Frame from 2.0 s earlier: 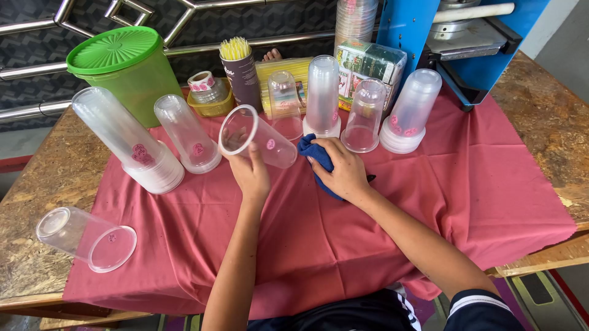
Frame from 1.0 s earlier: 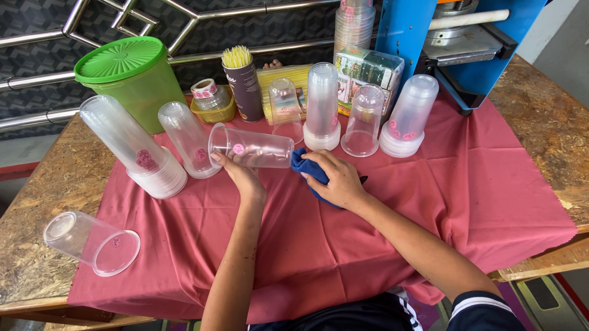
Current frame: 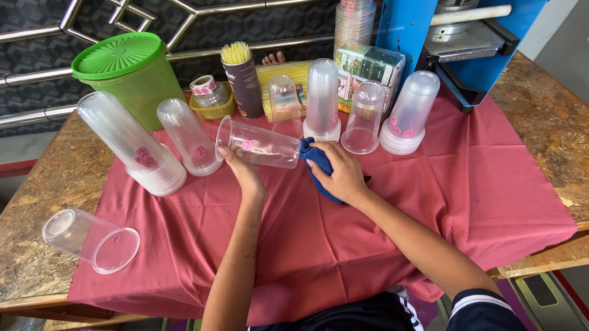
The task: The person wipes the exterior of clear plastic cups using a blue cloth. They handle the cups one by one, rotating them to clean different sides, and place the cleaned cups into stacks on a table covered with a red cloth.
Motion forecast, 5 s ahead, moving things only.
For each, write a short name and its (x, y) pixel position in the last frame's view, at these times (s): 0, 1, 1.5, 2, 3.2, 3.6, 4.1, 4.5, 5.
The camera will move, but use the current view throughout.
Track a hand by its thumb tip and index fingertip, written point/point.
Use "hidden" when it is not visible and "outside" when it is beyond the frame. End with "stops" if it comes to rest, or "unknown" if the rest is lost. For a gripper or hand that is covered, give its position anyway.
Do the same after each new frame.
clear plastic cup with pink sticker: (259, 145) (255, 148) (256, 146) (257, 146) (256, 146) (255, 146) (273, 156) (289, 171) (291, 176)
left hand: (221, 148)/(236, 145) (213, 152)/(237, 145) (216, 150)/(239, 145) (217, 147)/(244, 142) (217, 149)/(242, 144) (216, 148)/(244, 142) (239, 143)/(255, 138) (265, 146)/(269, 136) (276, 145)/(282, 138)
right hand: (309, 162)/(309, 145) (304, 172)/(303, 156) (307, 173)/(304, 156) (308, 168)/(307, 151) (306, 172)/(304, 154) (305, 174)/(303, 157) (312, 164)/(310, 146) (311, 164)/(310, 146) (313, 160)/(314, 144)

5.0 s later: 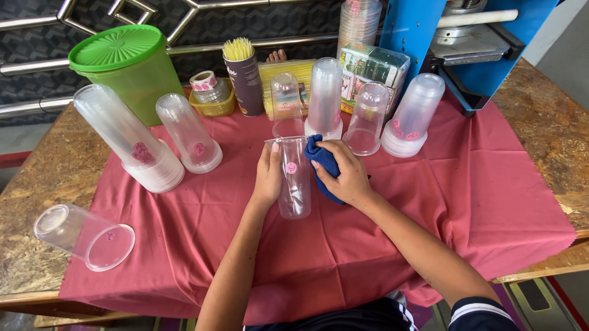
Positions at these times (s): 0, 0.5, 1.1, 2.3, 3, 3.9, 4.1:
clear plastic cup with pink sticker: (292, 177) (287, 173) (275, 164) (289, 174) (278, 167) (283, 172) (283, 171)
blue cloth: (324, 164) (306, 174) (298, 176) (306, 162) (305, 163) stops
left hand: (277, 144)/(284, 137) (274, 140)/(273, 144) (253, 136)/(274, 134) (274, 139)/(297, 151) (249, 140)/(292, 144) (261, 137)/(296, 146) (259, 137)/(295, 146)
right hand: (315, 161)/(317, 144) (302, 190)/(299, 164) (300, 197)/(288, 163) (317, 170)/(301, 149) (313, 171)/(298, 150) stops

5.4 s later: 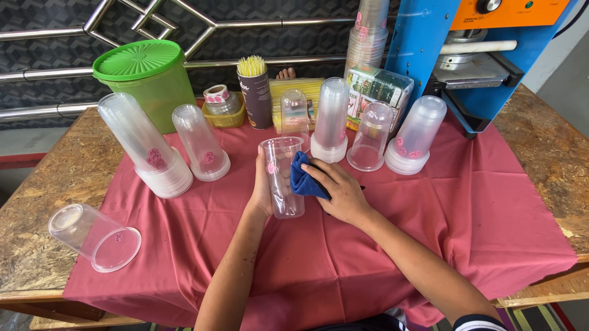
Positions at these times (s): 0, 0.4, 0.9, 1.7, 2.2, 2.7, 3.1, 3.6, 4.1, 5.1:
clear plastic cup with pink sticker: (284, 177) (290, 183) (287, 180) (275, 170) (277, 171) (279, 170) (281, 170) (280, 171) (281, 172) (289, 180)
blue cloth: (306, 177) (308, 178) (308, 176) (303, 190) (303, 193) (303, 191) (303, 190) (302, 189) (303, 190) (309, 181)
left hand: (259, 148)/(293, 154) (272, 151)/(301, 162) (264, 149)/(300, 160) (245, 148)/(277, 151) (252, 148)/(278, 154) (249, 146)/(278, 152) (255, 149)/(285, 156) (256, 146)/(287, 157) (257, 144)/(283, 153) (275, 147)/(300, 161)
right hand: (316, 186)/(301, 166) (317, 185)/(303, 165) (316, 184)/(304, 164) (314, 197)/(297, 179) (314, 200)/(297, 184) (312, 202)/(298, 180) (311, 201)/(297, 179) (311, 201)/(297, 178) (311, 201)/(298, 178) (316, 192)/(305, 167)

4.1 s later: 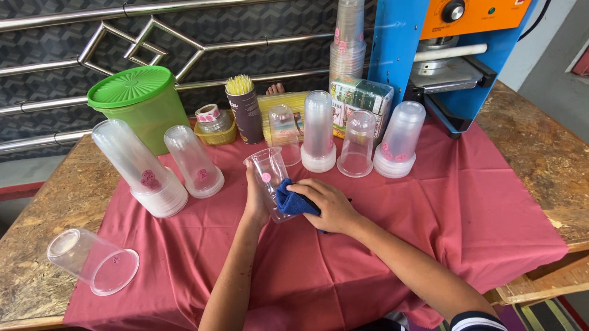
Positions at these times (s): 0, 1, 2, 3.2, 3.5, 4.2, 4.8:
blue cloth: (295, 200) (300, 191) (299, 188) (291, 204) (293, 203) (293, 203) (299, 191)
left hand: (249, 159)/(275, 166) (266, 161)/(292, 172) (255, 161)/(282, 165) (235, 164)/(265, 166) (245, 164)/(270, 167) (252, 165)/(264, 162) (264, 152)/(274, 153)
right hand: (304, 210)/(289, 189) (308, 201)/(296, 178) (306, 205)/(294, 174) (302, 212)/(282, 195) (303, 213)/(282, 195) (304, 215)/(284, 193) (308, 205)/(293, 177)

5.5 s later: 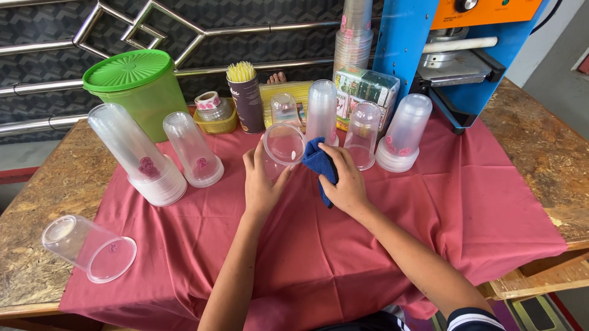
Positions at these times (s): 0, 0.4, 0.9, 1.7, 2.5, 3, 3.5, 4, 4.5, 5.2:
clear plastic cup with pink sticker: (282, 152) (279, 150) (274, 158) (285, 159) (280, 149) (258, 151) (262, 155) stops
blue cloth: (319, 165) (313, 170) (305, 179) (317, 167) (309, 172) (312, 174) (314, 186) (312, 195) stops
left hand: (295, 168)/(263, 140) (291, 168)/(261, 141) (291, 183)/(284, 150) (301, 179)/(291, 147) (289, 168)/(264, 143) (233, 148)/(227, 150) (231, 154)/(251, 151) (230, 156)/(254, 154) (230, 156)/(252, 153) (230, 154)/(250, 150)
right hand: (322, 176)/(319, 143) (316, 183)/(310, 151) (310, 193)/(300, 164) (320, 179)/(317, 148) (311, 188)/(307, 156) (315, 184)/(311, 154) (306, 180)/(309, 168) (305, 185)/(309, 188) (303, 183)/(310, 187) (302, 185)/(305, 178)

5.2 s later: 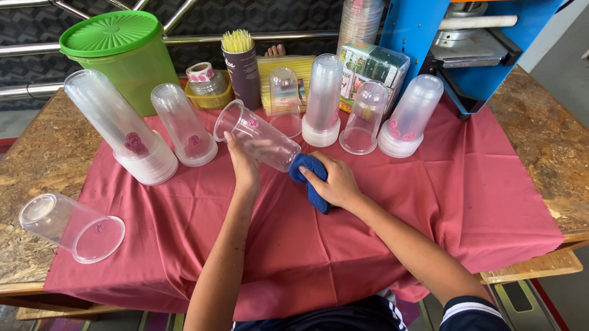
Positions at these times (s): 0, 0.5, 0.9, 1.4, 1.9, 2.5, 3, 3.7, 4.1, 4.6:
clear plastic cup with pink sticker: (258, 137) (256, 137) (259, 136) (267, 136) (272, 131) (204, 58) (192, 88) (180, 120) stops
left hand: (224, 133)/(245, 129) (221, 135)/(246, 131) (223, 134)/(248, 127) (235, 134)/(251, 130) (238, 137)/(238, 123) (246, 151)/(229, 136) (248, 153)/(228, 137) (246, 150)/(226, 140) stops
right hand: (301, 169)/(304, 161) (303, 169)/(313, 134) (293, 174)/(305, 138) (296, 170)/(306, 140) (300, 164)/(310, 134) (245, 66)/(233, 31) unknown

